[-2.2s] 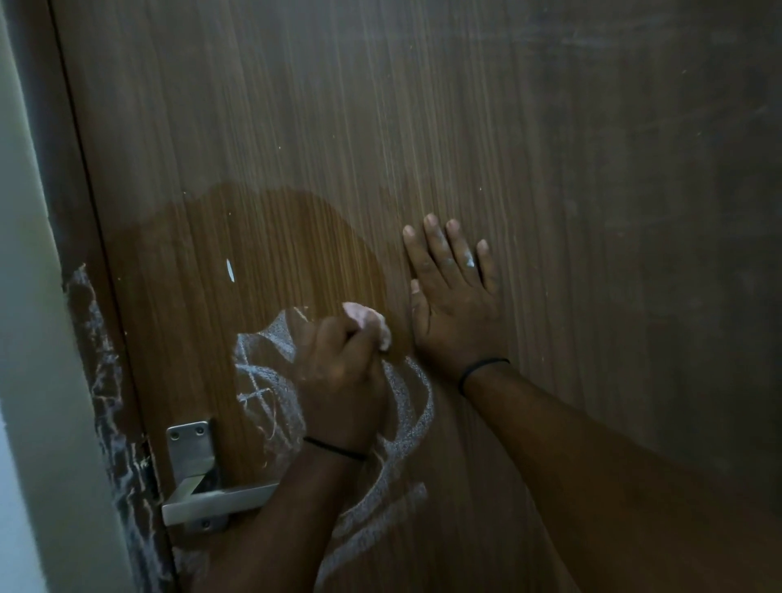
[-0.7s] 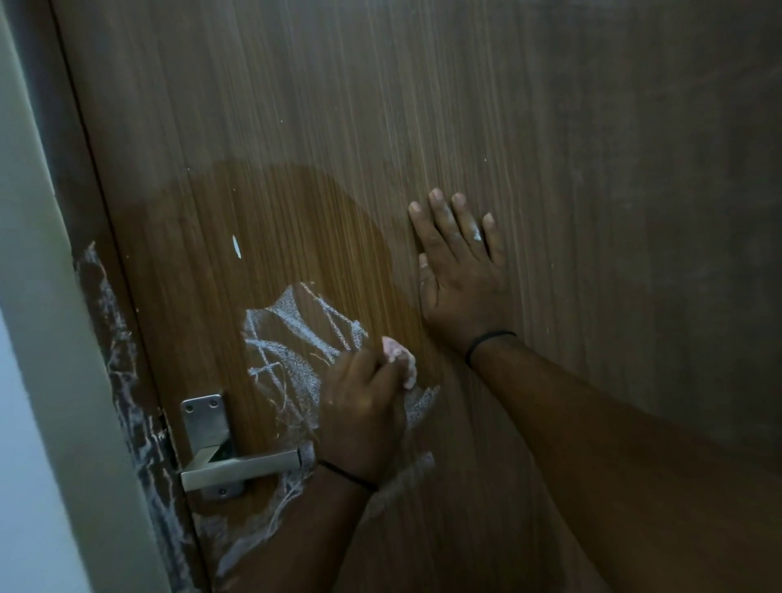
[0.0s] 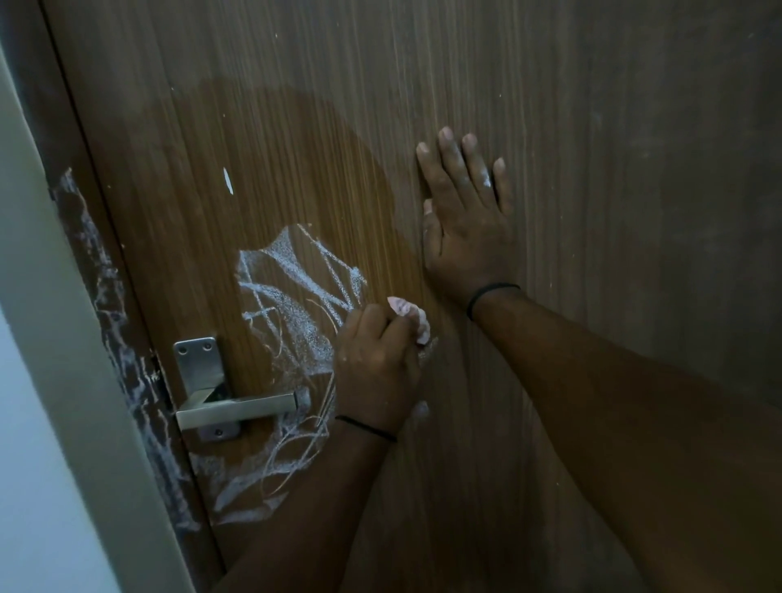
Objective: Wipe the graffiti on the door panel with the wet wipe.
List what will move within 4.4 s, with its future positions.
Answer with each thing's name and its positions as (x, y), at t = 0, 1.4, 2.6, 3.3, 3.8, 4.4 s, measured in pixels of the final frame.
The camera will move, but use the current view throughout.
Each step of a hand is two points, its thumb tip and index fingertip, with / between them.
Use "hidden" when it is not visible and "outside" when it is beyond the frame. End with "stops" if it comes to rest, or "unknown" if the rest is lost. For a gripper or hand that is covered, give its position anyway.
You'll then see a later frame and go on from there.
crumpled pinkish-white wet wipe: (413, 315) (366, 291) (320, 223) (268, 252) (212, 275) (220, 256)
left hand: (399, 315)/(401, 332) (353, 299)/(361, 311) (311, 231)/(323, 251) (257, 255)/(270, 270) (208, 284)/(215, 288) (210, 263)/(222, 273)
right hand: (436, 201)/(435, 145) (438, 256)/(451, 202) (410, 246)/(448, 199) stops

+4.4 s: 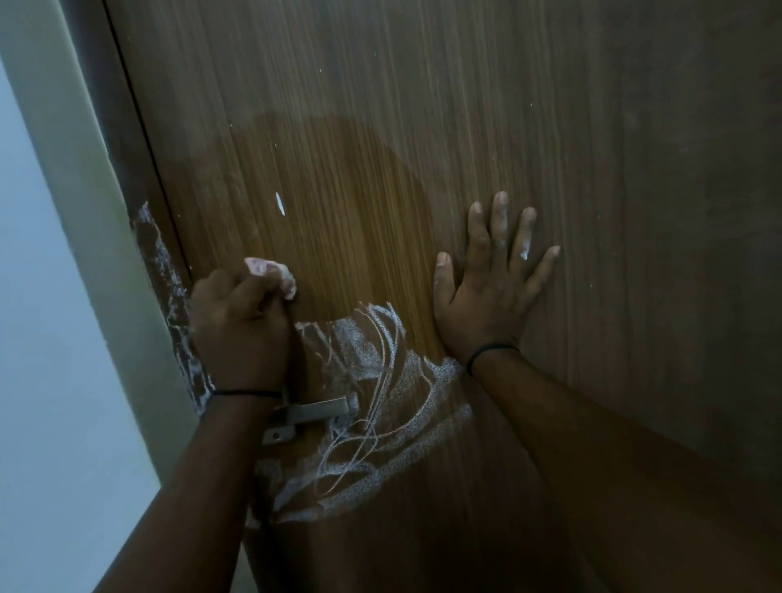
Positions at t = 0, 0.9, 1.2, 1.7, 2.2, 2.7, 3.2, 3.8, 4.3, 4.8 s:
crumpled pinkish-white wet wipe: (274, 273) (392, 298) (427, 370) (433, 342) (473, 399) (458, 406) (435, 400) (410, 397) (420, 418) (427, 409)
left hand: (265, 279)/(275, 288) (385, 308)/(396, 317) (424, 385)/(425, 382) (425, 347)/(427, 356) (469, 411)/(471, 401) (451, 412)/(452, 405) (428, 410)/(430, 404) (403, 411)/(408, 405) (416, 424)/(417, 428) (423, 419)/(424, 414)
right hand: (449, 254)/(485, 207) (448, 255)/(483, 207) (454, 261)/(485, 209) (463, 270)/(484, 215) (465, 269)/(483, 216) (464, 270)/(482, 219) (467, 273)/(482, 221) (468, 271)/(485, 221) (467, 274)/(483, 222) (469, 334)/(489, 285)

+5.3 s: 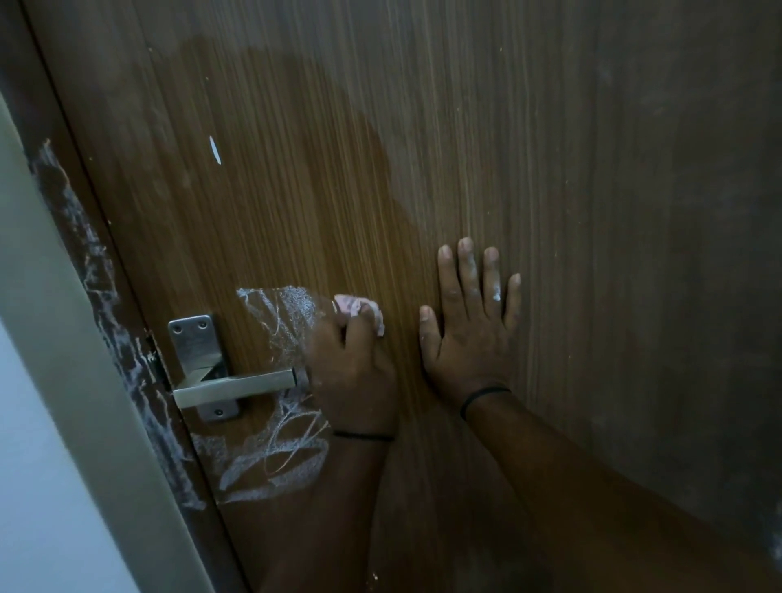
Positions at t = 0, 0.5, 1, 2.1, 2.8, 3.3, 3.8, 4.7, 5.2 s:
crumpled pinkish-white wet wipe: (360, 309) (348, 336) (316, 323) (239, 304) (352, 350) (268, 405) (357, 380) (322, 348) (325, 370)
left hand: (356, 320)/(359, 322) (374, 385)/(353, 346) (386, 364)/(329, 327) (331, 319)/(254, 307) (403, 403)/(364, 360) (330, 441)/(281, 405) (406, 431)/(369, 383) (375, 397)/(338, 353) (355, 419)/(339, 376)

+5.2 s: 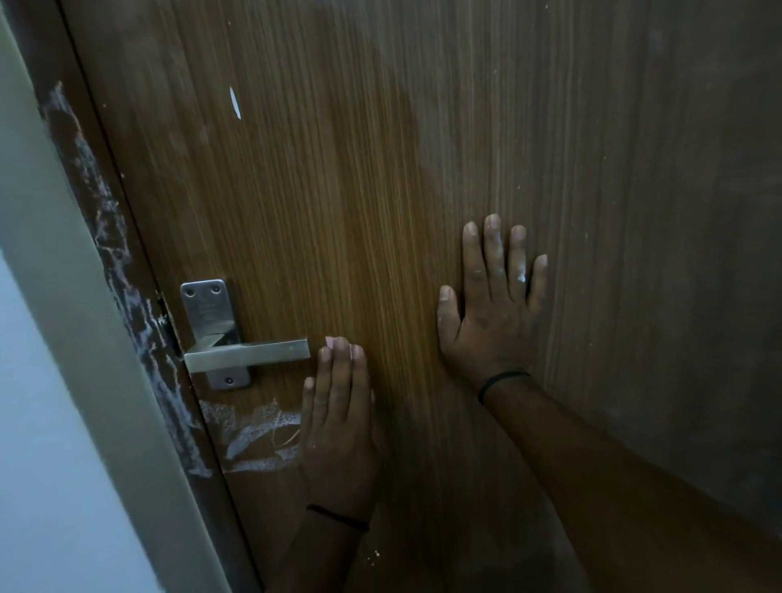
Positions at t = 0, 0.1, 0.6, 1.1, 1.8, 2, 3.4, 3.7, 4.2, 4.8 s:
crumpled pinkish-white wet wipe: (338, 344) (347, 355) (368, 417) (328, 426) (314, 491) (309, 509) (362, 406) (358, 397) (343, 429) (333, 406)
left hand: (367, 395)/(352, 350) (357, 400)/(357, 361) (364, 420)/(359, 396) (319, 423)/(326, 410) (297, 496)/(321, 477) (305, 527)/(315, 494) (287, 521)/(316, 480) (282, 514)/(317, 480) (263, 516)/(297, 481) (242, 525)/(280, 486)
right hand: (451, 285)/(480, 228) (450, 284)/(478, 229) (451, 286)/(479, 228) (444, 310)/(455, 266) (328, 484)/(313, 481) (315, 521)/(285, 462) (359, 407)/(356, 397) (366, 405)/(359, 396) (352, 435)/(344, 429) (329, 409)/(330, 407)

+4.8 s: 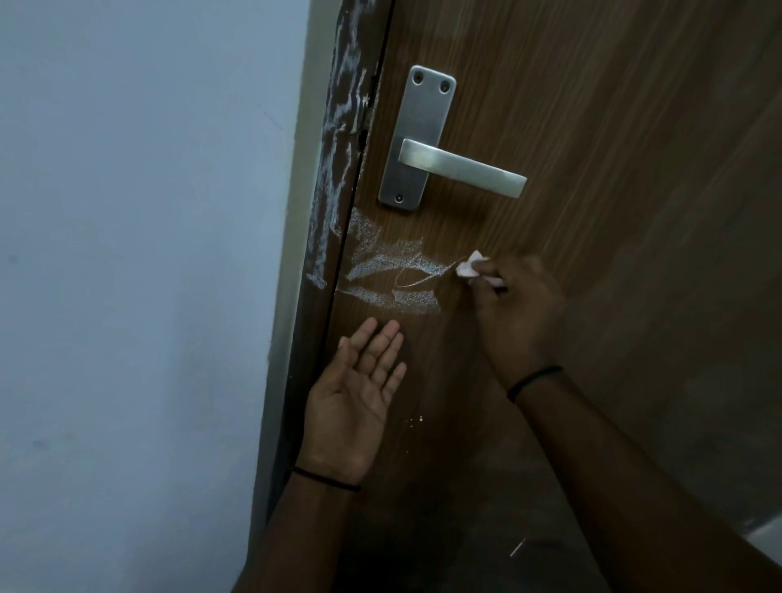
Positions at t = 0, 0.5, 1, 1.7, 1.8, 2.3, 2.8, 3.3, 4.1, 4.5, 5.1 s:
crumpled pinkish-white wet wipe: (475, 268) (434, 277) (427, 313) (398, 290) (417, 296) (415, 277) (389, 251) (341, 278) (344, 237) (342, 230) (353, 214)
left hand: (348, 339)/(378, 324) (347, 339)/(377, 324) (332, 336)/(370, 321) (324, 334)/(361, 317) (320, 334)/(356, 318) (305, 334)/(343, 317) (301, 334)/(339, 316) (286, 335)/(325, 316) (291, 335)/(328, 316) (289, 334)/(326, 315) (297, 334)/(333, 315)
right hand: (472, 268)/(470, 268) (440, 285)/(434, 278) (432, 320)/(425, 313) (397, 298)/(395, 295) (412, 299)/(415, 301) (415, 283)/(416, 280) (396, 264)/(388, 257) (348, 281)/(343, 287) (351, 248)/(345, 244) (349, 238)/(342, 233) (362, 211)/(359, 213)

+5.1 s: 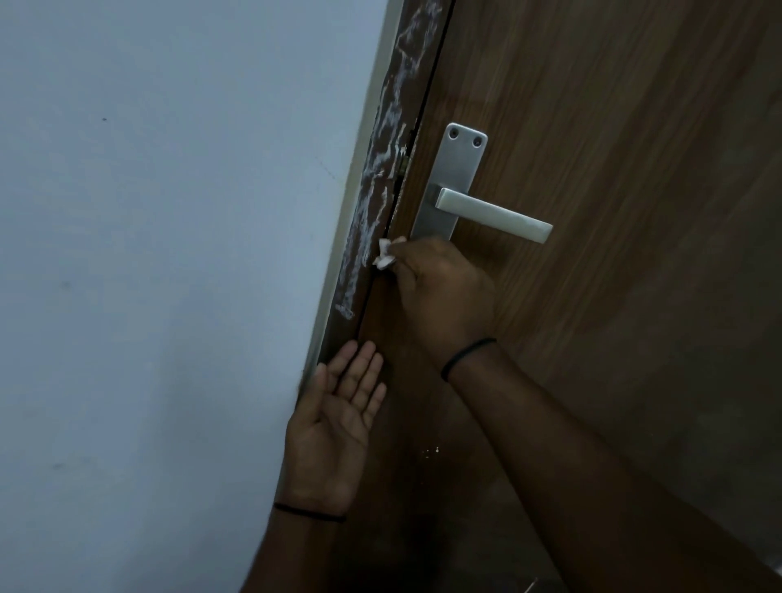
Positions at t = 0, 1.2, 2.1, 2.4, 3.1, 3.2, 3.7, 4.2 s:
crumpled pinkish-white wet wipe: (387, 252) (428, 80) outside (422, 77) (486, 59) (449, 116) (358, 277) (329, 317)
left hand: (327, 364)/(359, 345) (349, 297)/(383, 277) (364, 236)/(395, 222) (367, 227)/(399, 213) (344, 246)/(379, 231) (345, 300)/(376, 286) (332, 342)/(348, 322) (321, 376)/(347, 363)
right hand: (396, 250)/(392, 251) (467, 61)/(445, 74) outside (427, 62)/(421, 85) (493, 46)/(490, 64) (463, 104)/(453, 114) (376, 279)/(371, 283) (355, 321)/(348, 324)

